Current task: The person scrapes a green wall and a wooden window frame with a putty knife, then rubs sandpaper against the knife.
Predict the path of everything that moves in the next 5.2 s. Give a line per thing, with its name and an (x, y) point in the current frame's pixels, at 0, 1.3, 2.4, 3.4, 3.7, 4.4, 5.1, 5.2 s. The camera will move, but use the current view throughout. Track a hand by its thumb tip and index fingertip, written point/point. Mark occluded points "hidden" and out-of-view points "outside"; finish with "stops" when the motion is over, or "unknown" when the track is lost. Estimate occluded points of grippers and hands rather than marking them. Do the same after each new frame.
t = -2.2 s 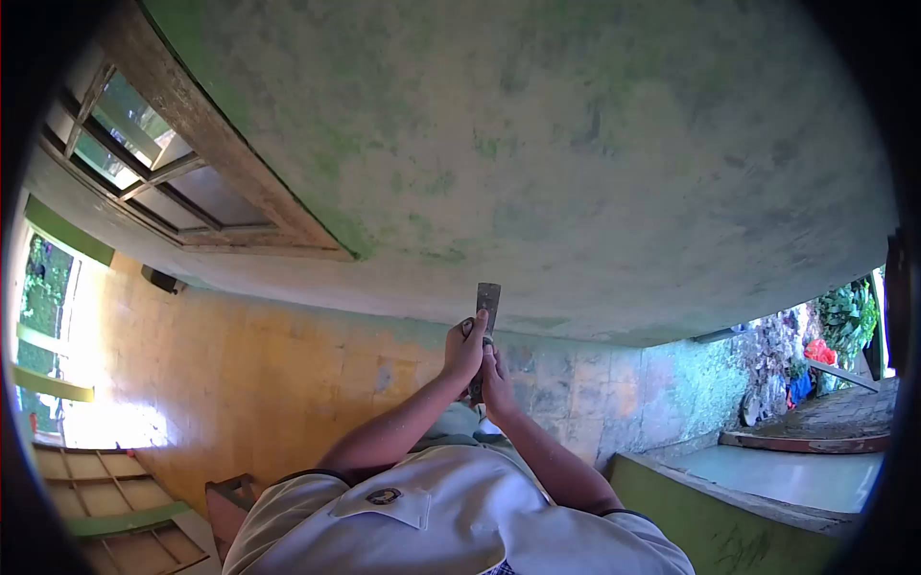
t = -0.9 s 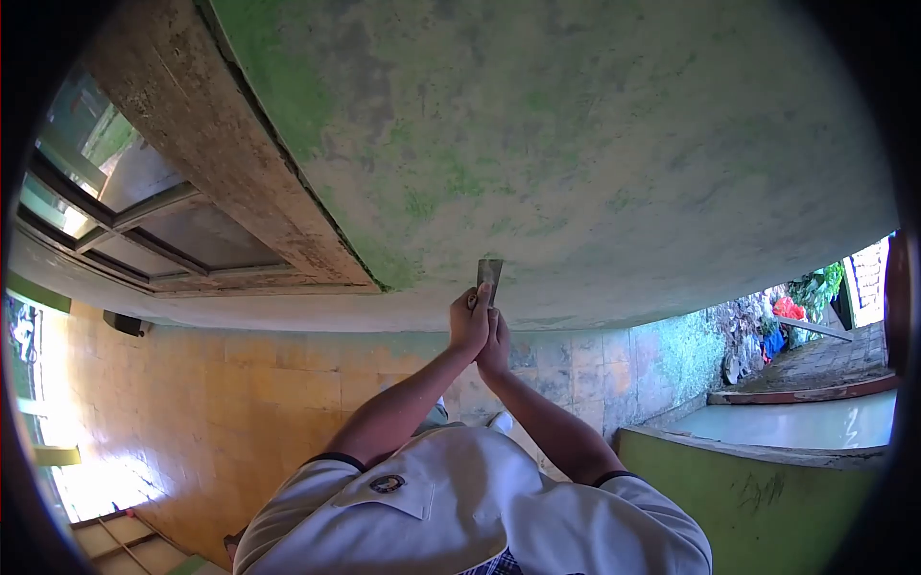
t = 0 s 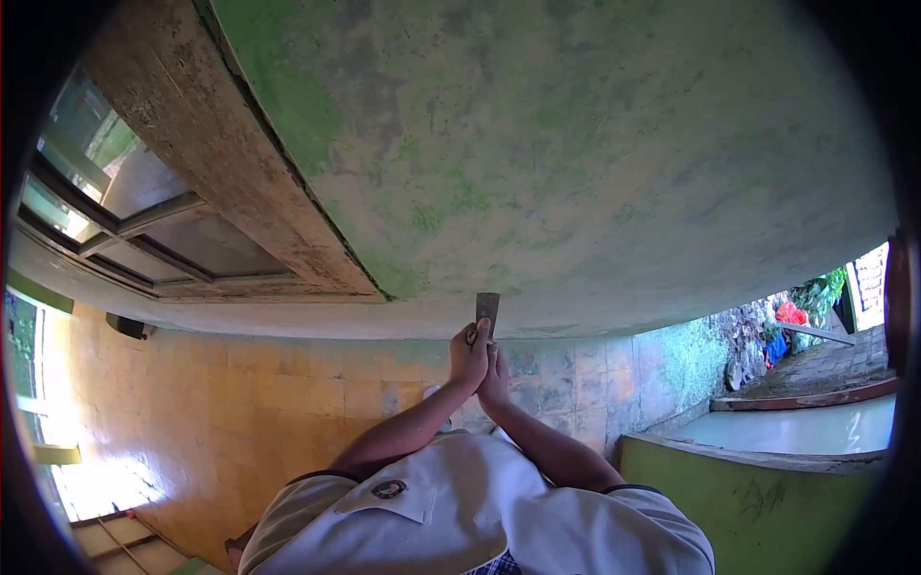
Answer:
metal putty knife: (484, 328) (499, 261) (585, 432) (701, 415) (731, 399) (829, 321) (823, 296) (822, 305)
left hand: (486, 316)/(484, 338) (503, 255)/(498, 289) (556, 395)/(546, 407) (663, 391)/(654, 402) (669, 345)/(664, 351) (638, 342)/(640, 353) (649, 349)/(654, 358) (643, 341)/(648, 350)
right hand: (495, 338)/(476, 340) (503, 293)/(479, 287) (583, 450)/(577, 446) (695, 411)/(694, 413) (728, 387)/(727, 396) (826, 331)/(830, 326) (820, 312)/(824, 309) (819, 320)/(824, 314)

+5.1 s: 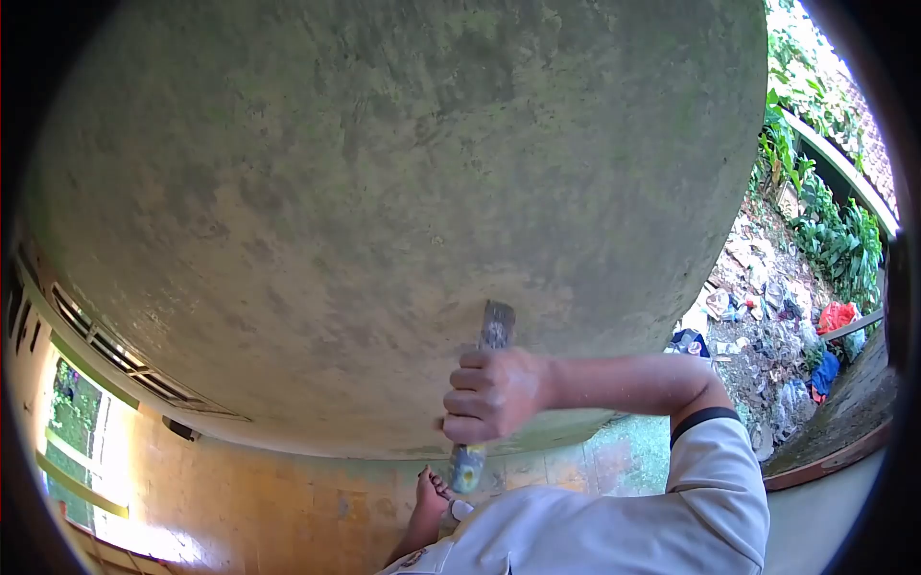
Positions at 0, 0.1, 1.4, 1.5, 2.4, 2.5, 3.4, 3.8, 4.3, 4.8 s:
metal putty knife: (482, 388) (489, 408) (549, 402) (546, 399) (530, 352) (543, 391) (522, 369) (499, 336) (422, 430) (394, 462)
left hand: (426, 469)/(430, 478) (434, 461)/(437, 470) (560, 407)/(561, 410) (558, 400)/(563, 399) (526, 343)/(550, 354) (542, 377)/(556, 399) (519, 359)/(542, 374) (493, 327)/(521, 346) (412, 412)/(426, 417) (384, 448)/(400, 451)
right hand: (453, 427)/(476, 417) (463, 442)/(481, 428) (553, 428)/(551, 402) (551, 423)/(547, 402) (538, 375)/(535, 357) (546, 410)/(544, 394) (528, 392)/(525, 373) (506, 363)/(505, 338) (478, 466)/(474, 450) (421, 488)/(426, 483)

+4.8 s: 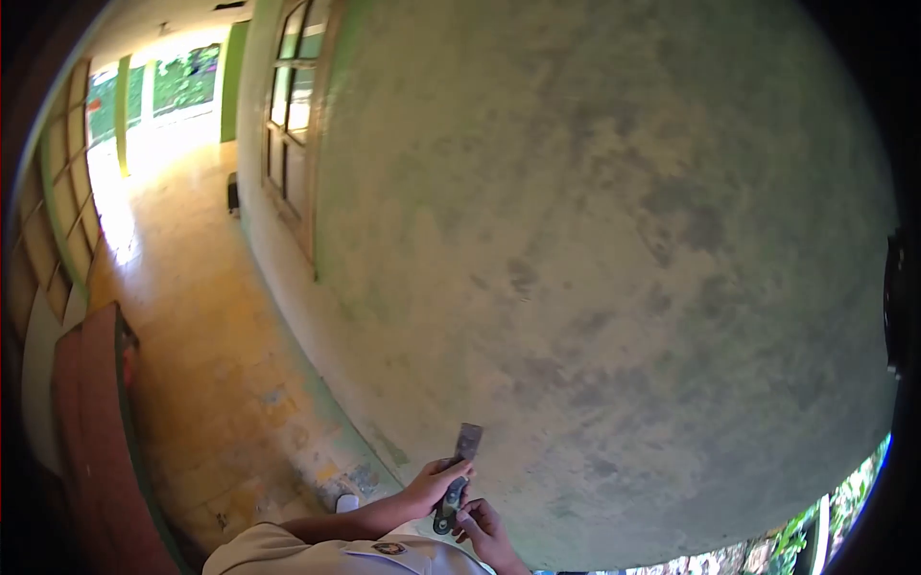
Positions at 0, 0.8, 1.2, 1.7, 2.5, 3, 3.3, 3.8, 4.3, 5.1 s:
metal putty knife: (458, 477) (382, 426) (355, 482) (278, 515) (208, 365) (235, 343) (261, 338) (321, 294) (341, 282) (344, 277)
left hand: (467, 462)/(470, 474) (389, 414)/(391, 430) (360, 477)/(371, 489) (277, 513)/(280, 523) (208, 356)/(218, 367) (235, 337)/(240, 348) (268, 327)/(273, 343) (324, 286)/(326, 300) (342, 277)/(335, 286) (345, 268)/(340, 281)
right hand: (460, 515)/(460, 513) (363, 450)/(373, 439) (337, 494)/(341, 482) (268, 524)/(271, 518) (203, 371)/(204, 371) (237, 348)/(232, 347) (261, 338)/(262, 336) (316, 295)/(321, 297) (335, 283)/(334, 286) (340, 278)/(337, 281)

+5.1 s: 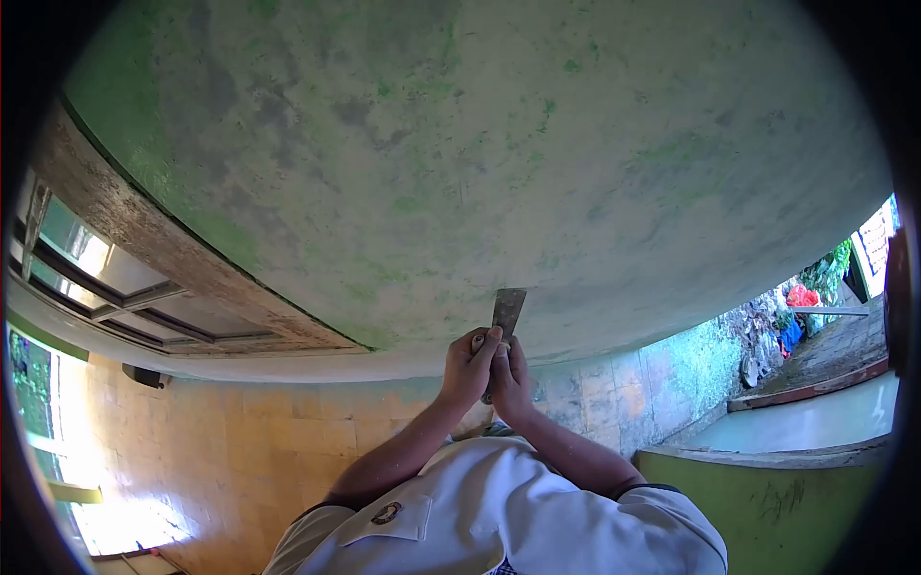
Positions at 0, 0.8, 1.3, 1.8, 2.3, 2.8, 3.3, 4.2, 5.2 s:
metal putty knife: (501, 336) (507, 335) (513, 313) (496, 350) (485, 372) (473, 340) (470, 341) (464, 365) (432, 366)
left hand: (496, 331)/(501, 345) (504, 329)/(513, 343) (505, 305)/(512, 330) (489, 339)/(494, 360) (484, 365)/(485, 385) (471, 337)/(470, 354) (464, 338)/(466, 355) (458, 360)/(457, 379) (425, 356)/(427, 375)
right hand: (501, 344)/(492, 347) (512, 342)/(502, 345) (515, 322)/(506, 326) (498, 356)/(493, 359) (493, 373)/(478, 382) (482, 342)/(464, 347) (479, 346)/(457, 350) (476, 365)/(455, 369) (436, 366)/(421, 372)

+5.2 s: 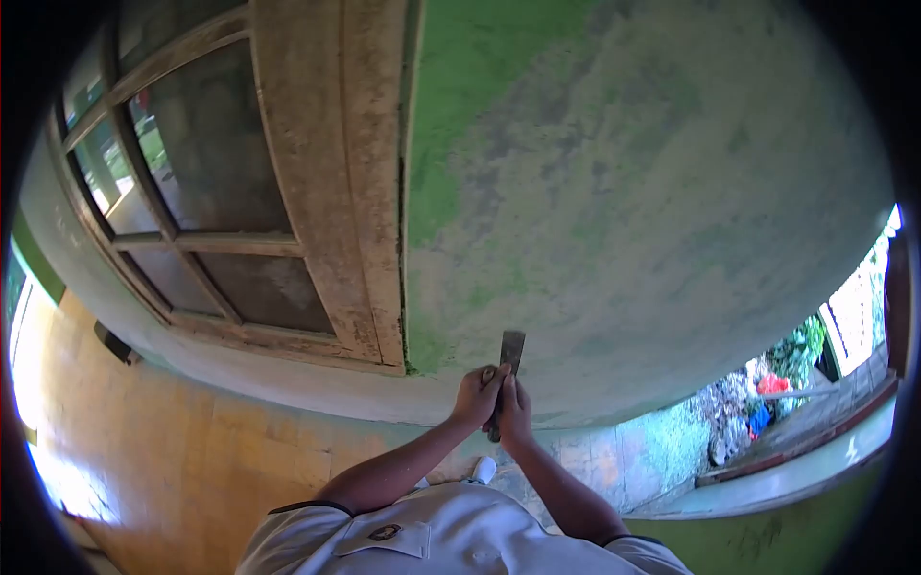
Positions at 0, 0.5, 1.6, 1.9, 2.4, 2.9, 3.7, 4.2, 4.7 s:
metal putty knife: (505, 378) (453, 397) (460, 366) (456, 376) (453, 388) (459, 383) (454, 363) stops
left hand: (504, 367)/(496, 386) (451, 384)/(452, 403) (460, 356)/(462, 376) (459, 370)/(458, 390) (454, 378)/(453, 399) (458, 377)/(456, 397) (456, 353)/(454, 376) stops
right hand: (510, 378)/(491, 384) (457, 405)/(446, 418) (463, 377)/(445, 384) (457, 391)/(440, 398) (458, 399)/(439, 407) (464, 396)/(444, 405) (460, 377)/(441, 384) stops

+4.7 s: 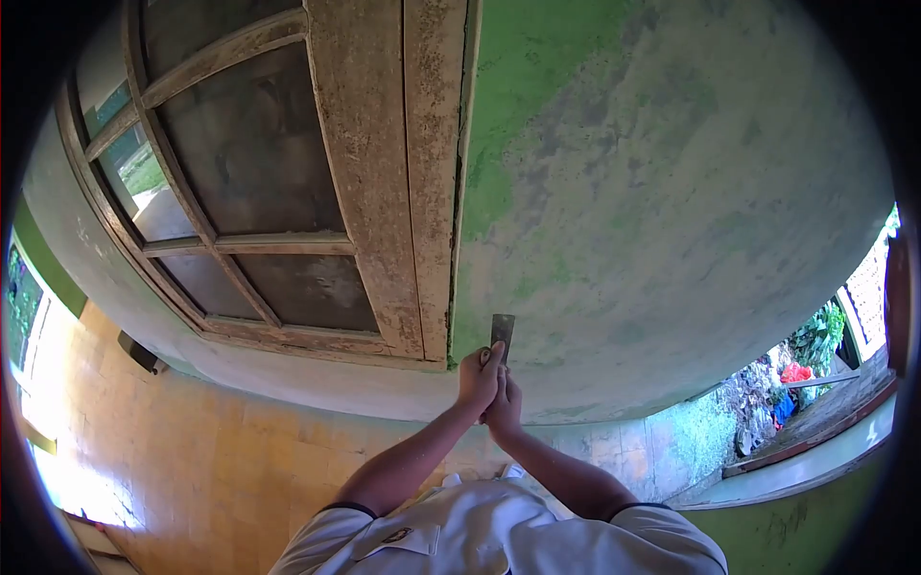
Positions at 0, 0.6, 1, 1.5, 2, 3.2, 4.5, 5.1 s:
metal putty knife: (498, 359) (504, 367) (503, 363) (513, 331) (496, 352) (634, 528) (704, 412) (720, 354)
left hand: (500, 346)/(498, 368) (503, 358)/(505, 375) (499, 363)/(501, 375) (507, 321)/(512, 336) (486, 342)/(487, 359) (629, 523)/(626, 528) (706, 407)/(702, 419) (722, 350)/(718, 362)
right hand: (503, 370)/(483, 379) (508, 375)/(487, 384) (508, 372)/(488, 381) (520, 337)/(495, 347) (499, 372)/(487, 376) (629, 554)/(624, 539) (705, 417)/(697, 416) (723, 361)/(713, 355)

